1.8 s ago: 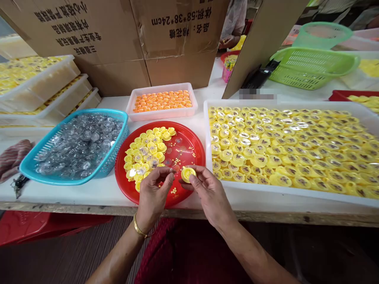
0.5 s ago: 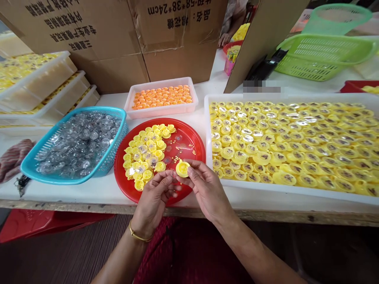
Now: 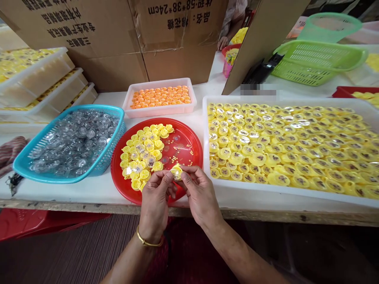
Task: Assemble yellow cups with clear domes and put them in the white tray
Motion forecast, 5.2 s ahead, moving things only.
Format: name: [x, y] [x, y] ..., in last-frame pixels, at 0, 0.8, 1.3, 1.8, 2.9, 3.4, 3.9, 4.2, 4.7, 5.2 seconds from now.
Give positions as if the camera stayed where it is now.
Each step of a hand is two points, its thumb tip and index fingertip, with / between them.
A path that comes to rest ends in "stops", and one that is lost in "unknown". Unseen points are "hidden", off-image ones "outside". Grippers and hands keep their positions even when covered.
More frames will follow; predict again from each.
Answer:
yellow plastic cup: [176, 172] [179, 170] [185, 176] [267, 170] [268, 167] hidden hidden hidden hidden hidden
clear plastic dome: [176, 171] [179, 168] [185, 174] [267, 169] [268, 166] hidden hidden hidden hidden hidden
yellow plastic cup: [169, 129] [169, 129] [169, 129] [169, 129] [169, 129] [169, 129] [168, 127] [173, 129] [193, 151] [190, 162]
left hand: [173, 172]/[170, 175] [177, 173]/[172, 178] [185, 181]/[178, 174] [198, 186]/[192, 184] [179, 189]/[180, 191] [166, 176]/[169, 178] [160, 180]/[165, 181] [166, 166]/[171, 168] [185, 141]/[183, 142] [185, 149]/[185, 147]
right hand: [181, 171]/[183, 170] [179, 174]/[183, 174] [186, 180]/[189, 170] [273, 168]/[270, 164] [260, 168]/[262, 165] [215, 152]/[216, 151] [171, 126]/[168, 125] [176, 129]/[174, 124] [190, 155]/[187, 143] [187, 166]/[187, 154]

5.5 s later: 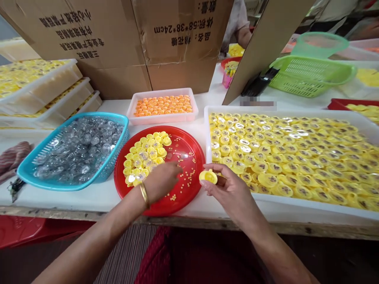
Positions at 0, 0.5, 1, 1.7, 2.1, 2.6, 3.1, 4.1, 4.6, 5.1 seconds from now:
yellow plastic cup: [208, 177] [191, 184] [189, 187] [184, 189] [190, 188] [178, 186] [178, 185] [177, 184] [178, 176] [181, 177]
clear plastic dome: hidden hidden hidden hidden hidden [175, 166] [165, 171] [163, 171] [163, 173] [169, 176]
left hand: [177, 175]/[181, 176] [180, 190]/[182, 192] [177, 183]/[179, 184] [176, 164]/[179, 165] [186, 156]/[187, 159] [175, 162]/[177, 166] [166, 170]/[166, 165] [163, 179]/[163, 180] [160, 174]/[160, 175] [168, 177]/[169, 178]
right hand: [201, 179]/[202, 169] [188, 189]/[190, 177] [189, 191]/[187, 179] [182, 192]/[187, 183] [188, 191]/[191, 182] [174, 188]/[177, 178] [174, 187]/[175, 177] [174, 187]/[173, 175] [175, 180]/[177, 171] [185, 174]/[181, 171]

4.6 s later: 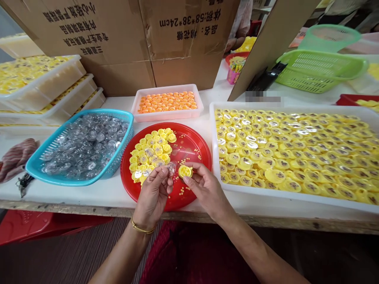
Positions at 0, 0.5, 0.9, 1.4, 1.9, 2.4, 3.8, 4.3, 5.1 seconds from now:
yellow plastic cup: [185, 171] [189, 172] [187, 171] [186, 170] [187, 172] [214, 187] hidden hidden hidden
clear plastic dome: [171, 168] [177, 171] [176, 168] [185, 170] [187, 170] [214, 185] hidden hidden hidden
yellow plastic cup: hidden hidden hidden hidden hidden hidden [166, 149] [165, 147] [183, 177]
left hand: [169, 169]/[168, 170] [176, 172]/[177, 173] [173, 175]/[175, 173] [185, 173]/[180, 178] [190, 176]/[180, 168] [213, 190]/[203, 190] [161, 173]/[164, 172] [154, 167]/[157, 168] [160, 167]/[161, 168]
right hand: [183, 175]/[185, 166] [193, 169]/[189, 166] [193, 170]/[187, 165] [189, 173]/[186, 165] [190, 173]/[187, 169] [217, 191]/[213, 179] [248, 157]/[250, 159] [169, 148]/[165, 145] [180, 181]/[180, 170]

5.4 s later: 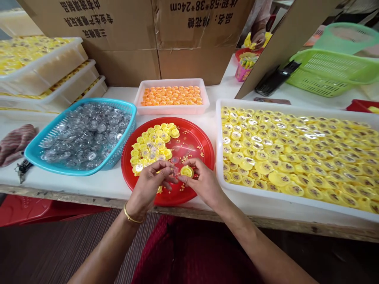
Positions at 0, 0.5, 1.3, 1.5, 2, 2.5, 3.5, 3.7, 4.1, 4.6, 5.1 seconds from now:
clear plastic dome: [174, 170] [173, 170] [174, 169] [179, 167] [182, 167] [182, 168] [182, 173] [182, 174] [181, 174] [182, 174] [189, 169]
left hand: [171, 166]/[170, 167] [177, 176]/[174, 162] [171, 172]/[174, 167] [178, 173]/[178, 164] [176, 171]/[176, 167] [177, 172]/[178, 171] [177, 176]/[179, 173] [177, 177]/[179, 175] [177, 177]/[178, 174] [180, 174]/[178, 173] [186, 176]/[187, 166]
right hand: [178, 176]/[183, 165] [181, 171]/[179, 166] [184, 167]/[180, 163] [187, 163]/[180, 162] [179, 173]/[180, 163] [179, 172]/[181, 168] [178, 177]/[181, 173] [177, 177]/[179, 174] [177, 180]/[177, 174] [180, 174]/[180, 174] [193, 168]/[191, 169]

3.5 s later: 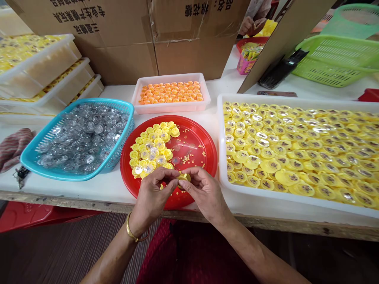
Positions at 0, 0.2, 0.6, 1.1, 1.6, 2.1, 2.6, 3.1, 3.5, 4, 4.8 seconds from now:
yellow plastic cup: [184, 180] [183, 181] [183, 180] [184, 180] [190, 176] [181, 170] [184, 167] [267, 167] [272, 183] [274, 184] hidden
clear plastic dome: [183, 178] [183, 179] [183, 179] [184, 179] [190, 174] [181, 169] [184, 166] [268, 166] [272, 182] [274, 183] hidden
left hand: [178, 179]/[180, 176] [178, 180]/[181, 178] [179, 179]/[179, 176] [182, 177]/[180, 175] [188, 180]/[189, 167] [182, 173]/[178, 170] [177, 170]/[180, 165] [184, 180]/[180, 170] [183, 183]/[186, 179] [165, 155]/[166, 150] [181, 146]/[185, 146]
right hand: [179, 180]/[183, 175] [179, 180]/[180, 176] [178, 184]/[178, 176] [181, 177]/[182, 176] [196, 171]/[193, 171] [176, 165]/[179, 165] [180, 160]/[183, 161] [242, 167]/[240, 162] [269, 177]/[268, 177] unknown

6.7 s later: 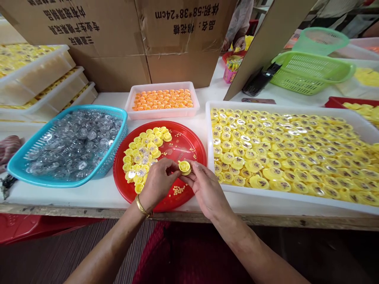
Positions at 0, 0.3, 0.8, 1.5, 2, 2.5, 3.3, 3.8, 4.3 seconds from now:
yellow plastic cup: [185, 167] [185, 168] [189, 167] [193, 164] [200, 162] [196, 164] [182, 169] stops
left hand: [179, 170]/[179, 172] [176, 168]/[176, 170] [168, 166]/[166, 168] [180, 167]/[180, 173] [182, 169]/[179, 170] [180, 178]/[185, 176] [171, 172]/[171, 171] [173, 168]/[172, 169] [181, 171]/[174, 170]
right hand: [193, 161]/[187, 165] [193, 162]/[188, 166] [195, 163]/[192, 161] [200, 162]/[197, 157] [207, 160]/[204, 155] [202, 163]/[199, 156] [187, 169]/[186, 161] [183, 170]/[184, 158] [184, 170]/[183, 162]

